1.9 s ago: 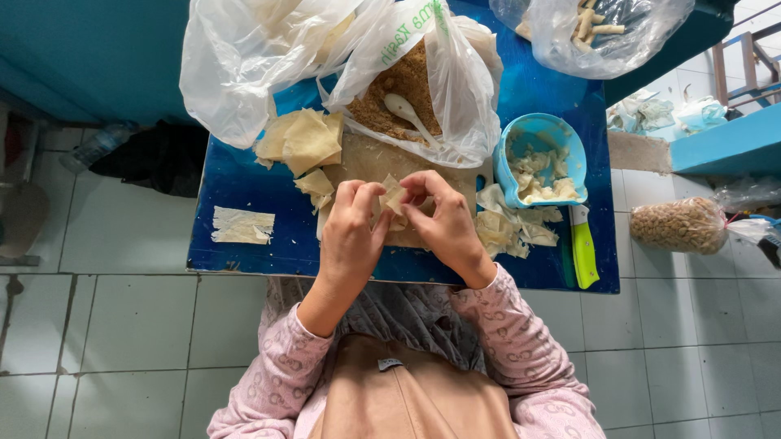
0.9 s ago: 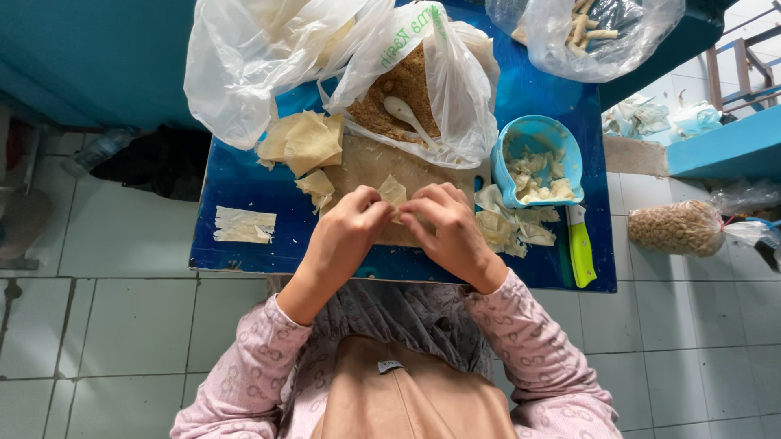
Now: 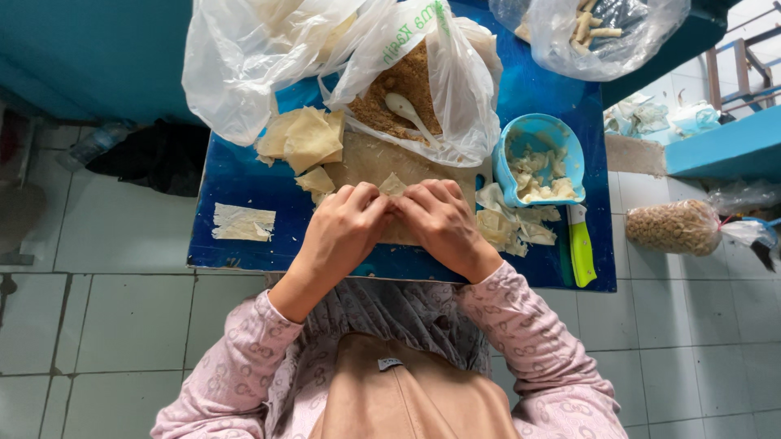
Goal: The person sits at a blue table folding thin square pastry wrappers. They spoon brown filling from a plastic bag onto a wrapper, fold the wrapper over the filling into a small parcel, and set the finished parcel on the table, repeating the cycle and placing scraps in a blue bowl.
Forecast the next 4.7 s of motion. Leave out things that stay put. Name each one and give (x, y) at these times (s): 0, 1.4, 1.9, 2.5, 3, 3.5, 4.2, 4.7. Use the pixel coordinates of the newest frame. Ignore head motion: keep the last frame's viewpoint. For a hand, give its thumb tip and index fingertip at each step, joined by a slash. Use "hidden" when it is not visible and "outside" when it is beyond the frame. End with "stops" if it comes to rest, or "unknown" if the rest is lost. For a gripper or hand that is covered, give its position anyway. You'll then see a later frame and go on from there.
filled pastry wrapper roll: (392, 188) (392, 182) (392, 174) (391, 164) hidden hidden hidden hidden
small bunch of pastry wrappers: (312, 135) (312, 135) (312, 135) (312, 135) (312, 135) (300, 141) (343, 133) (359, 150)
left hand: (383, 219)/(383, 207) (385, 198)/(392, 166) (379, 199)/(384, 169) (345, 188)/(326, 151) (318, 183)/(292, 147) (287, 189)/(277, 173) (298, 113)/(351, 97) (330, 122)/(349, 101)
right hand: (403, 217)/(397, 201) (402, 198)/(395, 188) (404, 199)/(399, 175) (402, 175)/(402, 154) (654, 14)/outside (314, 150)/(310, 139) (354, 158)/(356, 146) (363, 142)/(362, 139)

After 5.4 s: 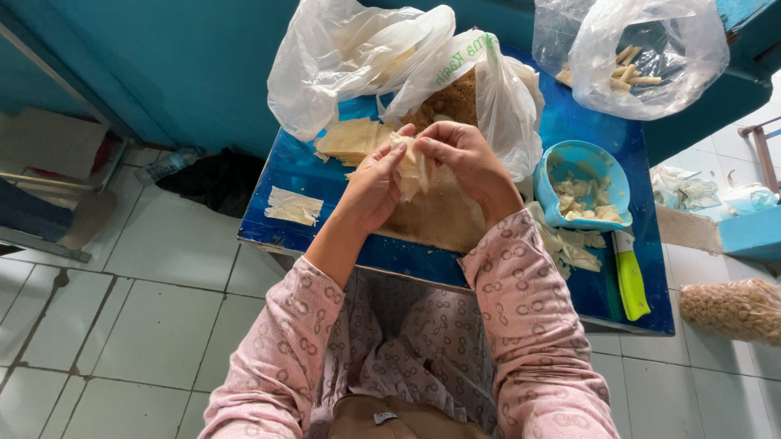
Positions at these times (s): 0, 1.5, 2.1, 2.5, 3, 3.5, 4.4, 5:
small bunch of pastry wrappers: (404, 168) (383, 169) (392, 172) (386, 165) (378, 171) (379, 178) (380, 191) (391, 177)
thin square pastry wrapper: hidden hidden (420, 151) (412, 165) (417, 164) (426, 177) hidden hidden
left hand: (401, 141)/(417, 125) (389, 146)/(388, 138) (385, 160)/(388, 131) (398, 157)/(407, 155) (399, 158)/(406, 161) (416, 180)/(406, 176) (351, 163)/(370, 147) (385, 174)/(388, 143)
right hand: (421, 141)/(416, 144) (435, 149)/(438, 148) (433, 144)/(430, 144) (412, 171)/(418, 154) (446, 148)/(435, 152) (437, 166)/(432, 159) (401, 180)/(410, 172) (394, 190)/(397, 184)

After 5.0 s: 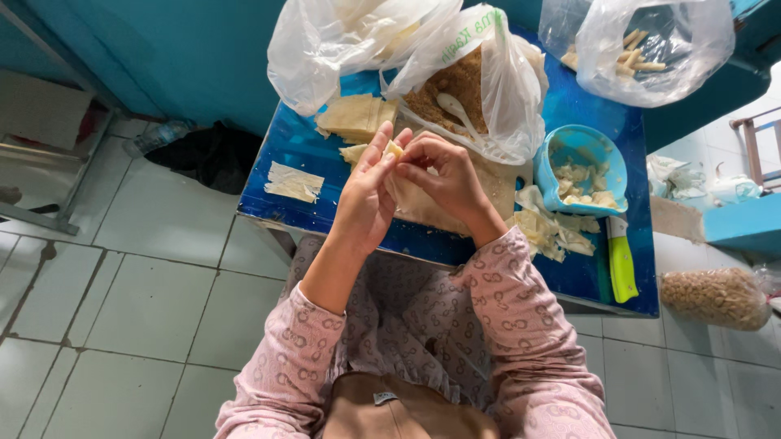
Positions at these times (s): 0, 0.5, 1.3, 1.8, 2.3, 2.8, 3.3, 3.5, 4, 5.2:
small bunch of pastry wrappers: (393, 156) (379, 183) (385, 175) (390, 170) (434, 199) (438, 208) (425, 215) (421, 219) (410, 229) (394, 184)
thin square pastry wrapper: hidden (445, 147) (428, 177) (430, 158) stops
thin square pastry wrapper: hidden hidden hidden hidden hidden hidden hidden (439, 207) (452, 184) hidden
left hand: (387, 152)/(390, 121) (363, 152)/(375, 129) (419, 176)/(413, 176) (396, 144)/(393, 130) (406, 175)/(424, 152) (429, 195)/(432, 160) (435, 209)/(439, 181) (415, 197)/(434, 183) (412, 201)/(432, 201) (376, 158)/(400, 145)
right hand: (396, 170)/(399, 163) (465, 144)/(464, 142) (445, 183)/(446, 182) (444, 169)/(447, 160) (430, 206)/(436, 195) (439, 213)/(441, 205) (442, 219)/(438, 215) (449, 213)/(442, 211) (449, 217)/(454, 206) (427, 186)/(434, 179)

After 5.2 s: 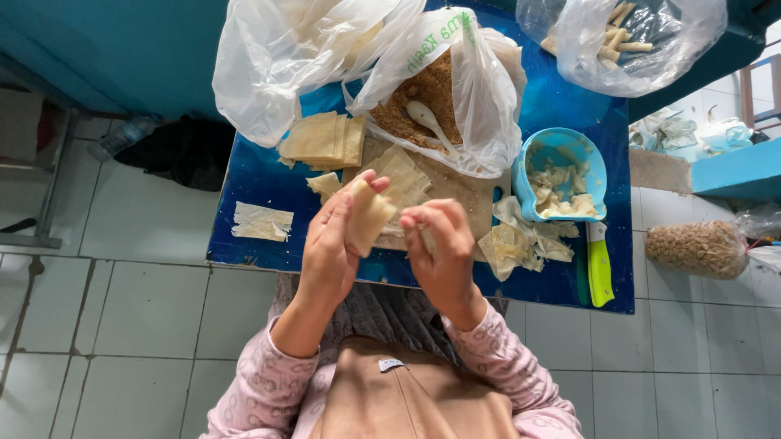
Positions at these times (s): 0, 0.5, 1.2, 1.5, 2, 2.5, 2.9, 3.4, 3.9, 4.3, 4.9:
small bunch of pastry wrappers: (366, 217) (387, 214) (355, 249) hidden hidden hidden hidden hidden hidden hidden hidden
thin square pastry wrapper: hidden hidden (437, 204) (394, 227) (398, 224) stops
thin square pastry wrapper: hidden hidden hidden hidden hidden (368, 228) (402, 235) (389, 230) (397, 238) stops
left hand: (344, 195)/(369, 173) (367, 215)/(385, 180) (348, 211)/(373, 203) (383, 227)/(392, 222) (388, 231)/(383, 228) (359, 212)/(359, 186) (387, 233)/(384, 218) (376, 235)/(368, 234) (365, 233)/(356, 211) (365, 232)/(355, 210) (377, 235)/(374, 225)
right hand: (399, 221)/(405, 214) (388, 233)/(394, 224) (440, 217)/(441, 216) (419, 243)/(419, 225) (417, 223)/(419, 218) (403, 228)/(406, 213) (418, 235)/(421, 227) (404, 229)/(405, 223) (532, 228)/(550, 211) (527, 222)/(536, 212) (435, 242)/(392, 212)

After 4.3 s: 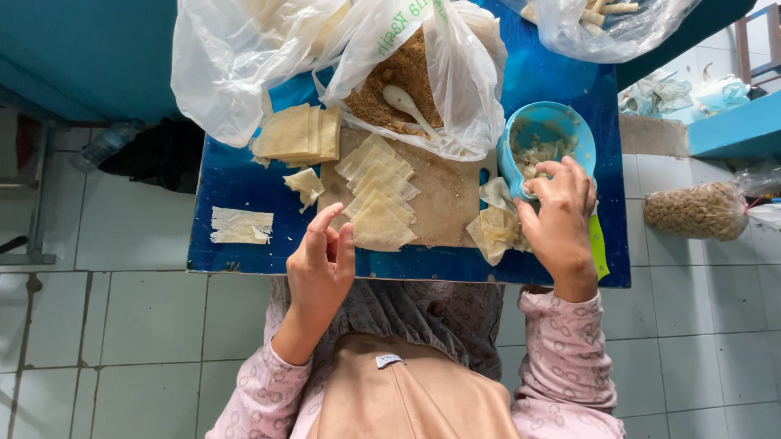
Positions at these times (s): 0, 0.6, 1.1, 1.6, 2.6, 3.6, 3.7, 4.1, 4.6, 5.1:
thin square pastry wrapper: (382, 230) (382, 230) (382, 230) (382, 230) (382, 230) (382, 230) (382, 230) (382, 230) (383, 229) (443, 220)
left hand: (349, 227)/(336, 205) (361, 229)/(357, 220) (362, 228)/(357, 220) (363, 227)/(358, 220) (355, 232)/(355, 203) (355, 178)/(353, 164) (355, 179)/(353, 165) (352, 184)/(354, 164) (364, 205)/(352, 204) (356, 204)/(353, 203)
right hand: (517, 203)/(525, 191) (422, 231)/(375, 204) (419, 220)/(367, 203) (416, 201)/(367, 176) (422, 178)/(363, 140) (490, 201)/(451, 161) (540, 223)/(518, 168) (551, 246)/(535, 201) (406, 233)/(407, 192) (476, 218)/(486, 179)

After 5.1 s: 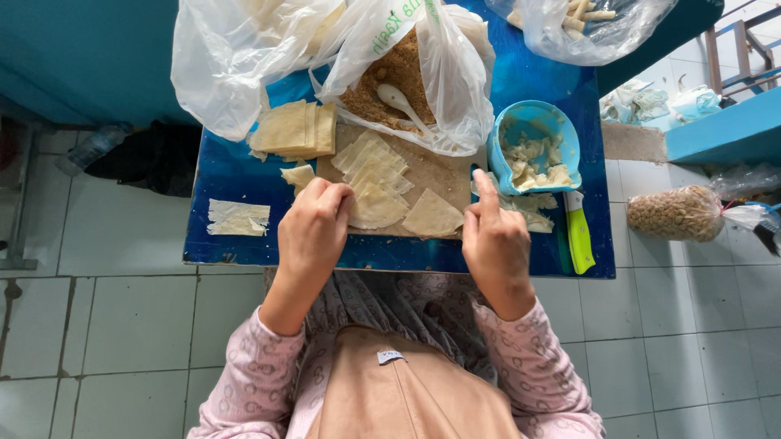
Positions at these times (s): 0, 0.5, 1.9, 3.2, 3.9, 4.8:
white plastic spoon: (402, 105) (400, 103) (421, 95) (454, 221) (423, 113) (423, 113)
left hand: (352, 197)/(349, 195) (415, 219)/(401, 218) (422, 220)/(415, 212) (420, 218)/(412, 217) (433, 224)/(434, 203) (430, 225)/(423, 198)
right hand: (469, 210)/(478, 172) (427, 129)/(429, 120) (449, 78)/(437, 81) (484, 251)/(478, 237) (455, 177)/(456, 158) (444, 224)/(449, 206)

